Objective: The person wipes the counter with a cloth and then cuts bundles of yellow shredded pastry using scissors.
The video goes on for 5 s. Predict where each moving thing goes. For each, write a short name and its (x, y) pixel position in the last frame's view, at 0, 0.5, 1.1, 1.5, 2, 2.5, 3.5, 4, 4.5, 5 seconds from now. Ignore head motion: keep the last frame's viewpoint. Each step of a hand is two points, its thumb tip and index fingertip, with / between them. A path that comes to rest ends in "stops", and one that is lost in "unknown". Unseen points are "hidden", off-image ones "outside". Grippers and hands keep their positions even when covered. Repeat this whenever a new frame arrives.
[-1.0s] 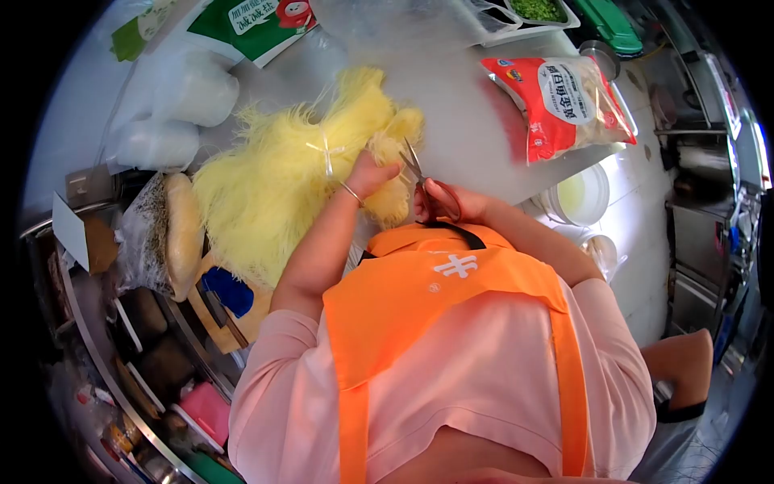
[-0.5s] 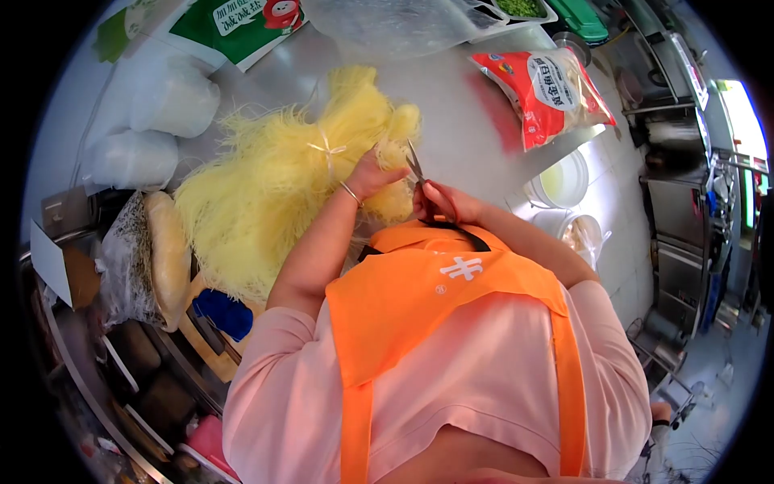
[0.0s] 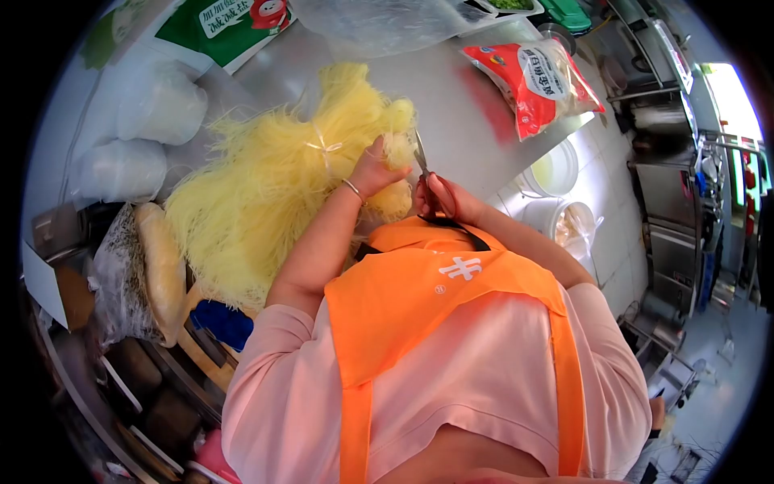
red-handled scissors: (427, 177) (432, 181) (432, 177) (440, 177) (437, 190) (437, 181) (419, 160) (429, 156) (437, 185) (434, 181)
left hand: (410, 167)/(404, 136) (406, 164)/(404, 151) (408, 165)/(405, 154) (408, 164)/(406, 151) (409, 155)/(404, 141) (411, 150)/(407, 136) (413, 151)/(405, 151) (412, 160)/(408, 151) stops
right hand: (426, 171)/(421, 197) (434, 174)/(426, 198) (435, 166)/(429, 195) (439, 173)/(436, 200) (443, 182)/(436, 213) (441, 171)/(429, 203) (417, 153)/(410, 178) (428, 150)/(426, 177) (443, 174)/(436, 207) (439, 167)/(434, 203)

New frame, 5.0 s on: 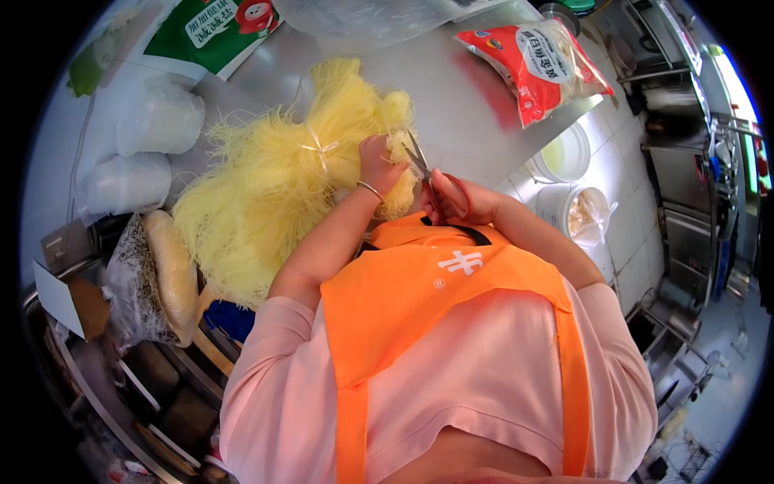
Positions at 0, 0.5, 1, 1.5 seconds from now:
red-handled scissors: (428, 177) (429, 169) (422, 159) (439, 158)
right hand: (432, 163)/(430, 200) (428, 157)/(434, 195) (419, 149)/(422, 181) (437, 156)/(443, 182)

